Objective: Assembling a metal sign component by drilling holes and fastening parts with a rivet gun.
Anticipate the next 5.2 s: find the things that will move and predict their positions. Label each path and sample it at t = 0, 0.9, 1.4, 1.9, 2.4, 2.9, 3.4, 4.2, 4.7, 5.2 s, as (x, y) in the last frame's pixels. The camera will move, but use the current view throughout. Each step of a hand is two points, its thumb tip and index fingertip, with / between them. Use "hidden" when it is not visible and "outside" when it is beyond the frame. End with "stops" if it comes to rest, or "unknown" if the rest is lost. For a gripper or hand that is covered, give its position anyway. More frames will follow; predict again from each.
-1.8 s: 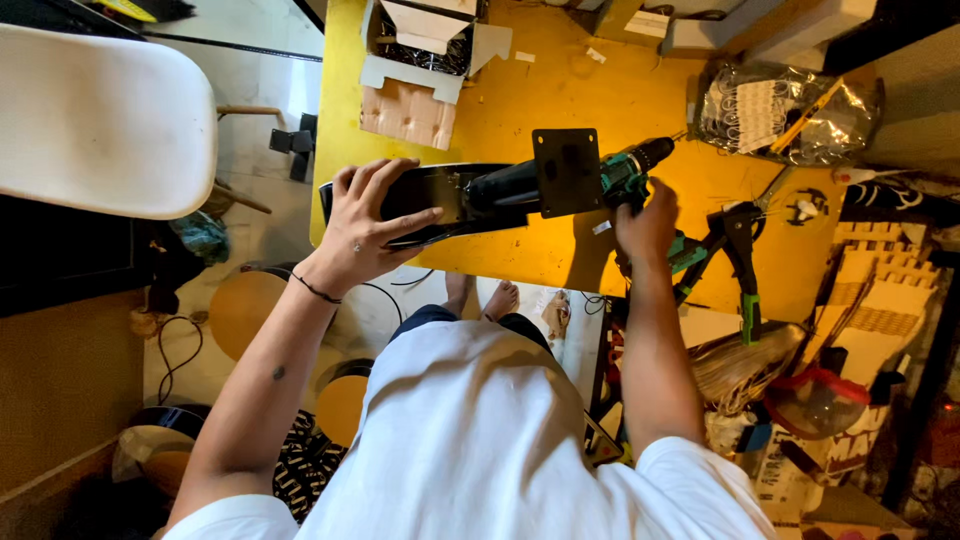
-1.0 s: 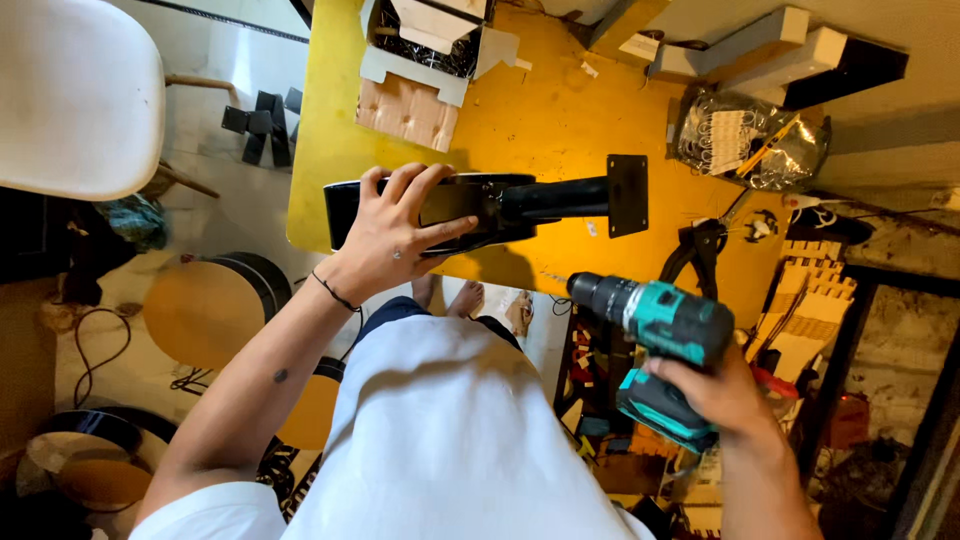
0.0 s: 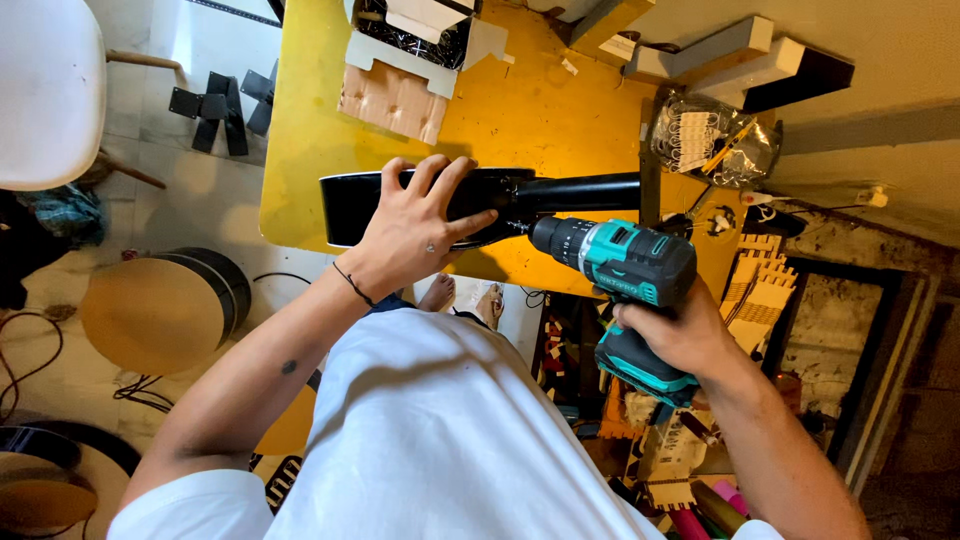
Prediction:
teal and black cordless drill: (634, 285) (635, 274) (635, 273) (636, 272) (636, 274) (636, 273) (633, 273) (660, 282) (710, 347) (666, 337)
left hand: (461, 244)/(489, 219) (457, 245)/(486, 217) (456, 244)/(486, 219) (457, 246)/(489, 219) (456, 245)/(487, 219) (454, 246)/(487, 218) (453, 245)/(487, 216) (450, 245)/(483, 217) (443, 234)/(464, 212) (451, 235)/(473, 218)
right hand: (621, 319)/(618, 295) (618, 296)/(618, 299) (622, 301)/(624, 307) (621, 306)/(628, 307) (621, 305)/(621, 308) (625, 305)/(624, 308) (626, 305)/(629, 305) (646, 308)/(648, 305) (685, 358)/(671, 331) (634, 340)/(635, 345)

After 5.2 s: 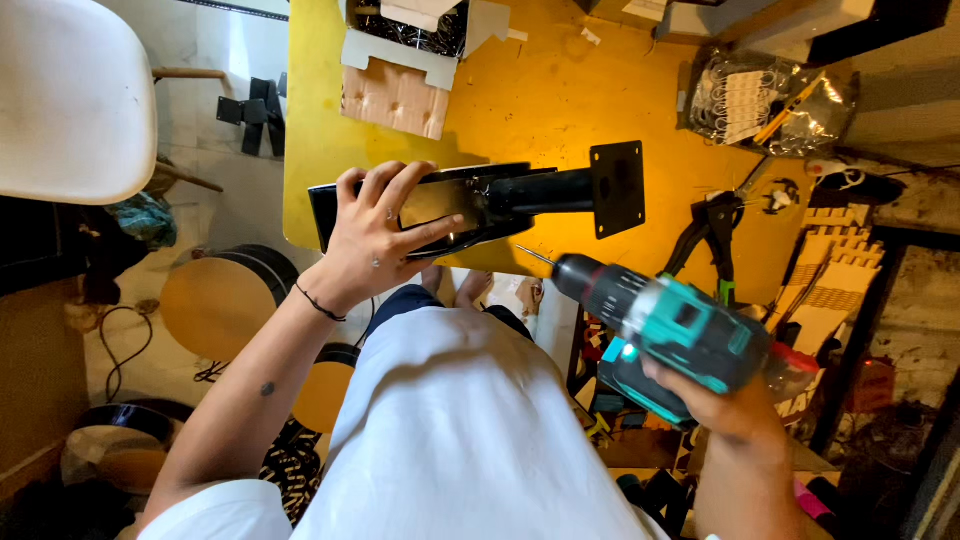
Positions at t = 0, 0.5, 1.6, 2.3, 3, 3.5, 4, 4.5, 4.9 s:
round black sign with mounting bracket: (453, 208) (430, 212) (400, 213) (390, 212) (401, 208) (482, 204) (503, 202) stops
teal and black cordless drill: (682, 345) (684, 321) (601, 175) (603, 186) stops
small rivet: hidden hidden hidden hidden (503, 26) (519, 122) (540, 243) (542, 217) (533, 209)
left hand: (443, 241)/(459, 225) (418, 252)/(434, 230) (376, 254)/(386, 233) (375, 251)/(383, 228) (393, 253)/(404, 226) (473, 250)/(502, 222) (492, 236)/(519, 212) stops
right hand: (645, 349)/(645, 355) (642, 348)/(650, 328) (594, 186)/(625, 147) (463, 32)/(467, 44) (511, 10)/(503, 14) (602, 252)/(600, 254) (566, 252)/(557, 253) (553, 223)/(542, 216) (544, 219)/(534, 215)

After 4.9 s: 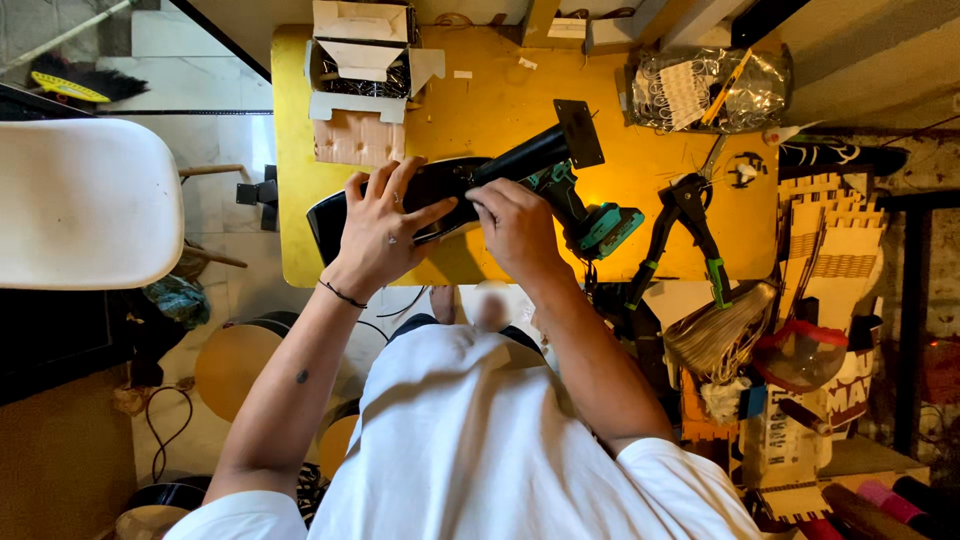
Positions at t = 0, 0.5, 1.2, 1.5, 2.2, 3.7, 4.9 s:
round black sign with mounting bracket: (435, 198) (432, 196) (440, 196) (424, 201) (414, 208) stops
black rivet gun with green handles: (684, 229) (684, 229) (686, 234) (712, 248) (594, 291) (564, 252) (558, 260)
right hand: (479, 205)/(468, 202) (503, 217)/(490, 189) (648, 248)/(709, 216) (690, 245)/(714, 221) (628, 352)/(583, 285) (583, 290)/(532, 229) (514, 274)/(526, 260)

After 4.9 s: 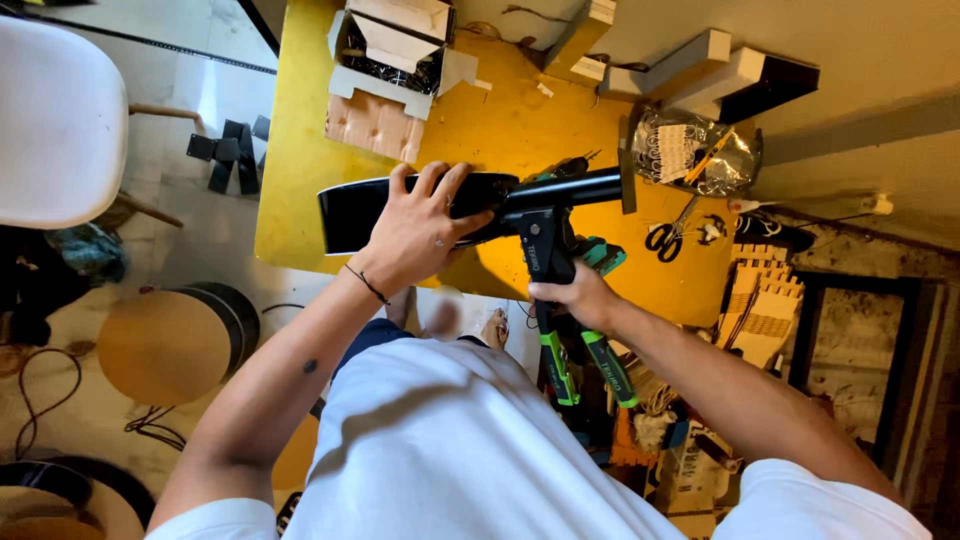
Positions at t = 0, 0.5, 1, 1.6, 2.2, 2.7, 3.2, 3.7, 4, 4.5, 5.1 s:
black rivet gun with green handles: (561, 285) (571, 285) (561, 283) (564, 286) (559, 285) (558, 287) (555, 288) (554, 288) (554, 287) (607, 343) (659, 297)
left hand: (462, 243)/(487, 217) (462, 250)/(492, 221) (458, 250)/(486, 218) (460, 247)/(486, 219) (463, 245)/(487, 218) (457, 251)/(486, 222) (460, 249)/(486, 221) (460, 248)/(487, 221) (457, 249)/(485, 220) (450, 254)/(478, 222) (430, 264)/(409, 162)
right hand: (524, 293)/(534, 281) (555, 287)/(550, 271) (531, 298)/(531, 281) (562, 288)/(558, 271) (540, 298)/(542, 286) (529, 295)/(532, 284) (528, 297)/(528, 287) (530, 295)/(529, 288) (528, 290)/(530, 288) (580, 350)/(573, 333) (643, 284)/(673, 283)

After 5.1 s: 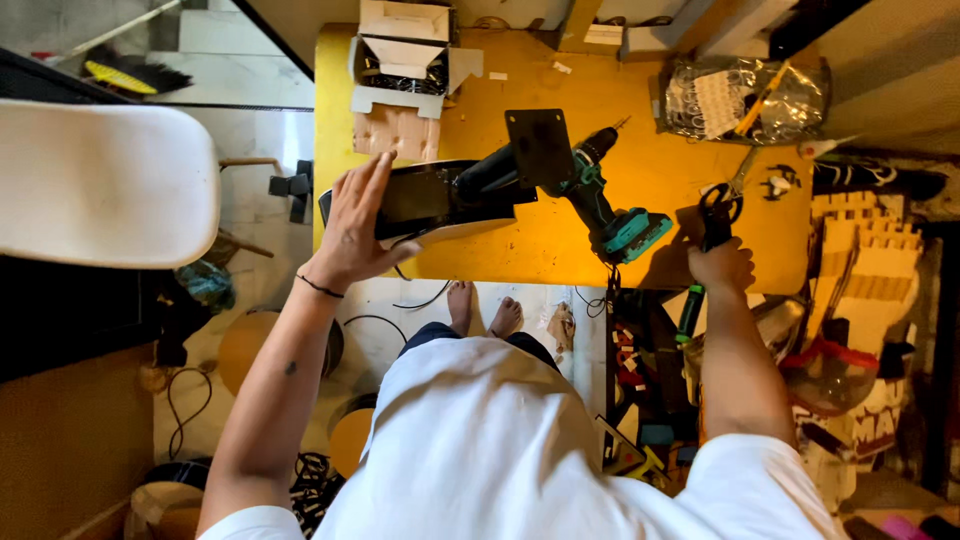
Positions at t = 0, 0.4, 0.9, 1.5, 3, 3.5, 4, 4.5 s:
round black sign with mounting bracket: (435, 197) (425, 197) (411, 198) (414, 212) (408, 200) (402, 203) (393, 200) (393, 214)
black rivet gun with green handles: (710, 262) (706, 244) (700, 239) stops
left hand: (431, 247)/(391, 152) (351, 191)/(358, 155) (338, 189)/(349, 166) (331, 197)/(340, 178) (337, 189)/(346, 169) (334, 191)/(343, 171) (328, 199)/(334, 176) (317, 203)/(323, 182)
right hand: (690, 250)/(729, 246) (675, 215)/(734, 219) (687, 209)/(734, 209) (471, 200)/(475, 172) (441, 268)/(447, 212) (343, 285)/(364, 212) (372, 272)/(363, 244) (444, 243)/(437, 245)

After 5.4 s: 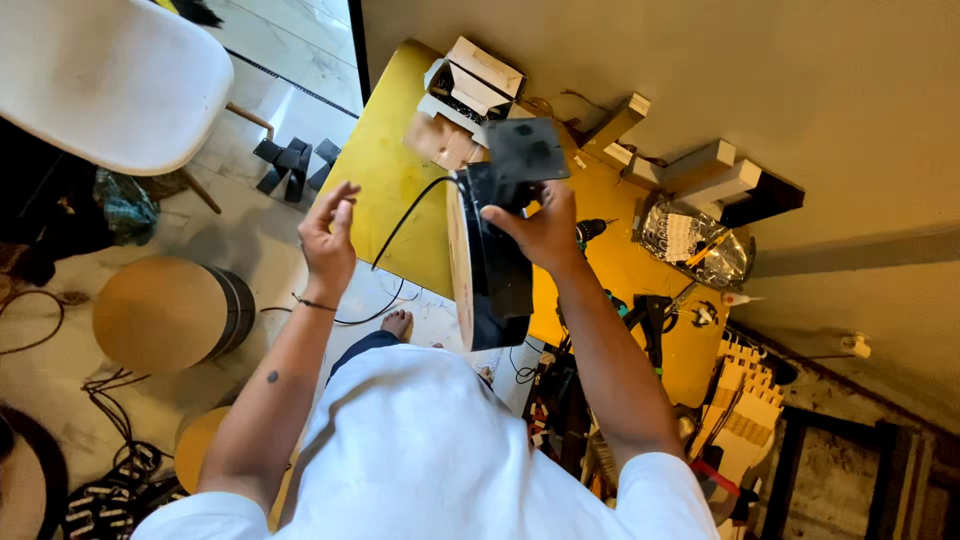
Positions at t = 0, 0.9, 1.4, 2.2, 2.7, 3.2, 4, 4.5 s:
round black sign with mounting bracket: (495, 247) (501, 230) (434, 225) (419, 214) (490, 210) (485, 208) (492, 203) (498, 205)
left hand: (344, 202)/(350, 182) (462, 285)/(457, 187) (376, 262)/(374, 147) (361, 243)/(372, 151) (440, 226)/(474, 149) (445, 220)/(479, 151) (476, 217)/(503, 199) (497, 217)/(505, 199)
right hand: (478, 215)/(504, 194) (547, 182)/(566, 199) (596, 225)/(585, 215) (547, 308)/(530, 308) (539, 284)/(537, 275) (494, 231)/(519, 197) (489, 229)/(519, 204) (494, 233)/(524, 205)

